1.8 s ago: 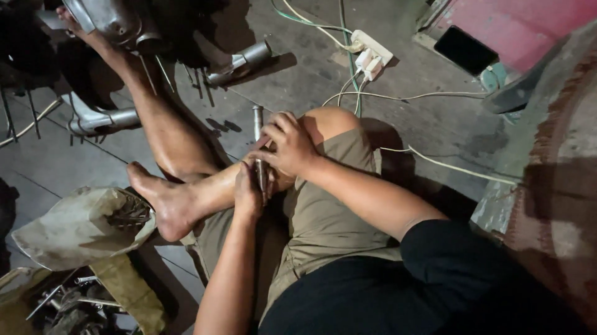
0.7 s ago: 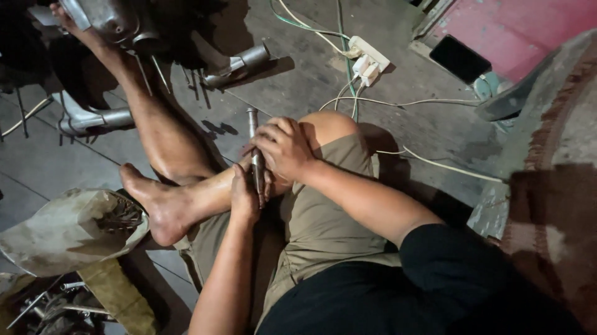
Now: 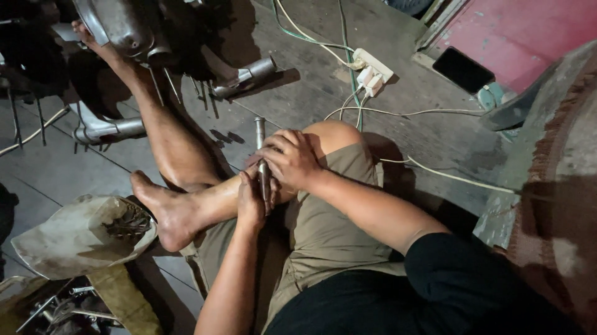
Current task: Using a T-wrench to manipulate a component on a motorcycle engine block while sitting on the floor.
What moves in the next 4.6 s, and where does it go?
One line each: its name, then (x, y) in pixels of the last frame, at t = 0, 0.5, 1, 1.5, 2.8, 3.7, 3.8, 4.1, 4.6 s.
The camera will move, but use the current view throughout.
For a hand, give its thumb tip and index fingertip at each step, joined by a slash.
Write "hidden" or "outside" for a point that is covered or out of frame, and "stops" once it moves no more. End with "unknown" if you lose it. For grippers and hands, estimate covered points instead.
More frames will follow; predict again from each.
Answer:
small piece of brown sandpaper: (254, 160) (255, 174) (255, 149) (258, 139) (264, 127) (264, 129) (263, 137) (260, 145) (266, 136)
left hand: (238, 171)/(267, 167) (239, 170)/(267, 171) (237, 167)/(266, 162) (243, 166)/(272, 163) (248, 168)/(269, 157) (249, 166)/(272, 157) (249, 167)/(272, 159) (248, 165)/(274, 160) (248, 163)/(284, 180)
right hand: (264, 156)/(261, 154) (263, 176)/(262, 172) (264, 150)/(263, 146) (269, 144)/(264, 137) (274, 130)/(271, 124) (274, 140)/(264, 131) (272, 145)/(262, 139) (270, 152)/(263, 146) (274, 143)/(270, 134)

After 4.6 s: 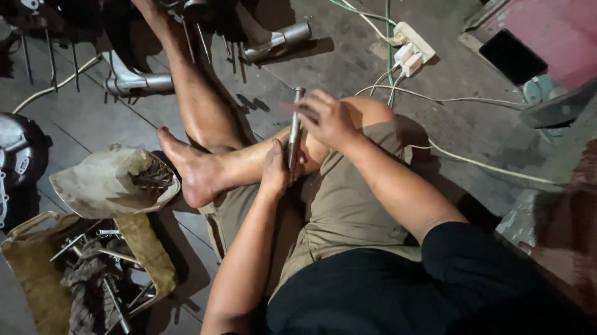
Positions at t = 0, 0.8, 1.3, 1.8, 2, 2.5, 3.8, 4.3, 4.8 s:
hollow metal shaft: (294, 133) (294, 132) (296, 132) (294, 131) (296, 129) (294, 132) (294, 143) (276, 177) (265, 187)
small piece of brown sandpaper: (293, 108) (295, 106) (302, 94) (294, 113) (301, 98) (303, 88) (307, 103) (300, 159) (276, 165)
left hand: (272, 134)/(305, 155) (273, 135)/(298, 132) (276, 135)/(300, 131) (274, 136)/(299, 133) (276, 134)/(300, 131) (277, 136)/(296, 131) (292, 159)/(294, 138) (277, 190)/(274, 181) (264, 195)/(262, 184)
right hand: (299, 116)/(297, 107) (304, 113)/(301, 107) (312, 100)/(310, 95) (304, 114)/(300, 108) (312, 105)/(307, 97) (314, 95)/(310, 86) (315, 104)/(307, 95) (304, 161)/(297, 158) (272, 156)/(263, 155)

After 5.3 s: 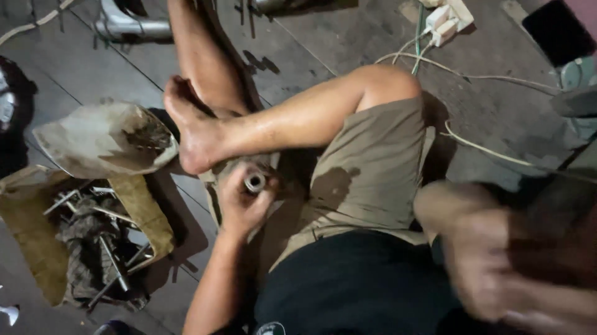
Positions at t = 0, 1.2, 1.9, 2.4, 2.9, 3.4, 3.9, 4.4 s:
hollow metal shaft: (255, 182) (217, 170) (222, 169) (210, 178) (211, 177) (213, 175) (217, 176) (224, 177)
small piece of brown sandpaper: hidden (220, 154) (225, 154) (213, 162) (215, 162) (216, 160) (221, 162) (230, 164)
left hand: (272, 183)/(268, 175) (240, 180)/(238, 168) (245, 178)/(243, 168) (234, 184)/(233, 174) (236, 184)/(235, 174) (237, 181)/(236, 173) (242, 182)/(239, 173) (248, 182)/(247, 172)
right hand: (454, 240)/(443, 237) (536, 65)/(571, 38) (535, 69)/(566, 49) (497, 69)/(519, 63) (495, 70)/(524, 62) (494, 71)/(523, 65) (493, 77)/(511, 73) unknown

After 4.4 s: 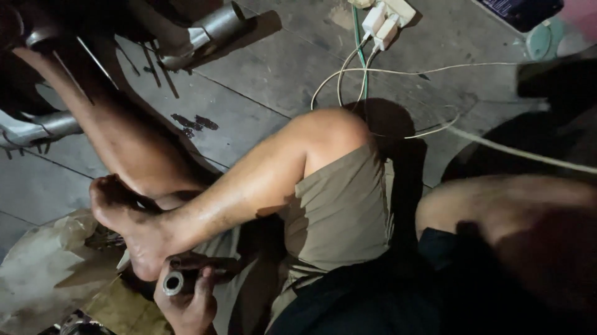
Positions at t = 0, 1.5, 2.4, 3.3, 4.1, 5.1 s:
hollow metal shaft: (175, 283) (218, 199) (224, 195) (188, 217) (130, 291) (221, 226)
small piece of brown sandpaper: (179, 263) (213, 250) (224, 246) (217, 263) (221, 287) (217, 254)
left hand: (206, 275)/(201, 266) (213, 238)/(217, 219) (181, 240)/(221, 203) (183, 264)/(189, 220) (153, 309)/(151, 255) (198, 265)/(229, 232)

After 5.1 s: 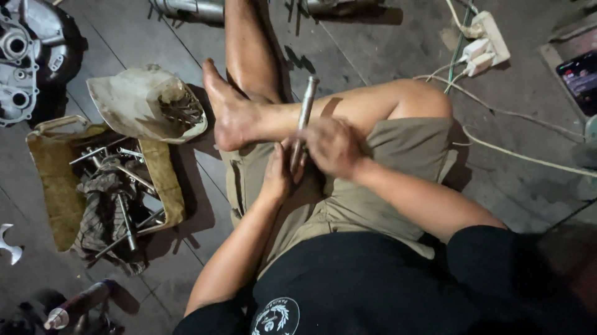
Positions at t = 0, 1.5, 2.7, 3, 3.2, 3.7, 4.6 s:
small piece of brown sandpaper: (298, 136) (298, 131) (310, 100) (302, 120) (313, 95) (293, 126) (298, 118)
left hand: (275, 142)/(301, 138) (279, 132)/(299, 144) (275, 136)/(302, 147) (275, 137)/(304, 148) (280, 137)/(306, 149) (272, 129)/(292, 142) (271, 132)/(298, 143)
right hand: (308, 137)/(302, 128) (304, 134)/(296, 129) (311, 115)/(306, 107) (310, 121)/(305, 114) (317, 117)/(319, 110) (303, 127)/(293, 124) (308, 131)/(295, 120)

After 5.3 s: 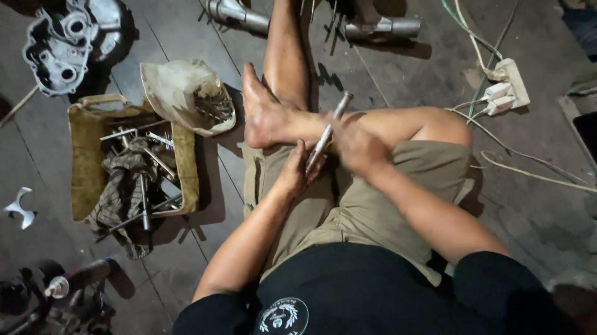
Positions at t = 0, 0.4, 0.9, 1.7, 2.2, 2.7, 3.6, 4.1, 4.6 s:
hollow metal shaft: (327, 133) (328, 132) (324, 130) (323, 127) (322, 129) (324, 130) (330, 127) (346, 136) (292, 179)
small piece of brown sandpaper: (327, 118) (312, 151) (306, 160) (308, 157) (323, 128) (329, 118) (344, 101) (376, 94) (320, 123)
left hand: (297, 137)/(325, 149) (292, 135)/(324, 141) (283, 130)/(322, 136) (281, 129)/(317, 135) (281, 129)/(318, 137) (284, 129)/(318, 140) (306, 138)/(319, 150) (326, 161)/(334, 145) (296, 169)/(305, 152)
right hand: (339, 139)/(326, 119) (328, 159)/(319, 147) (325, 159)/(308, 146) (325, 150)/(320, 141) (325, 146)/(318, 132) (333, 139)/(329, 130) (348, 129)/(341, 113) (375, 109)/(379, 89) (326, 136)/(323, 129)

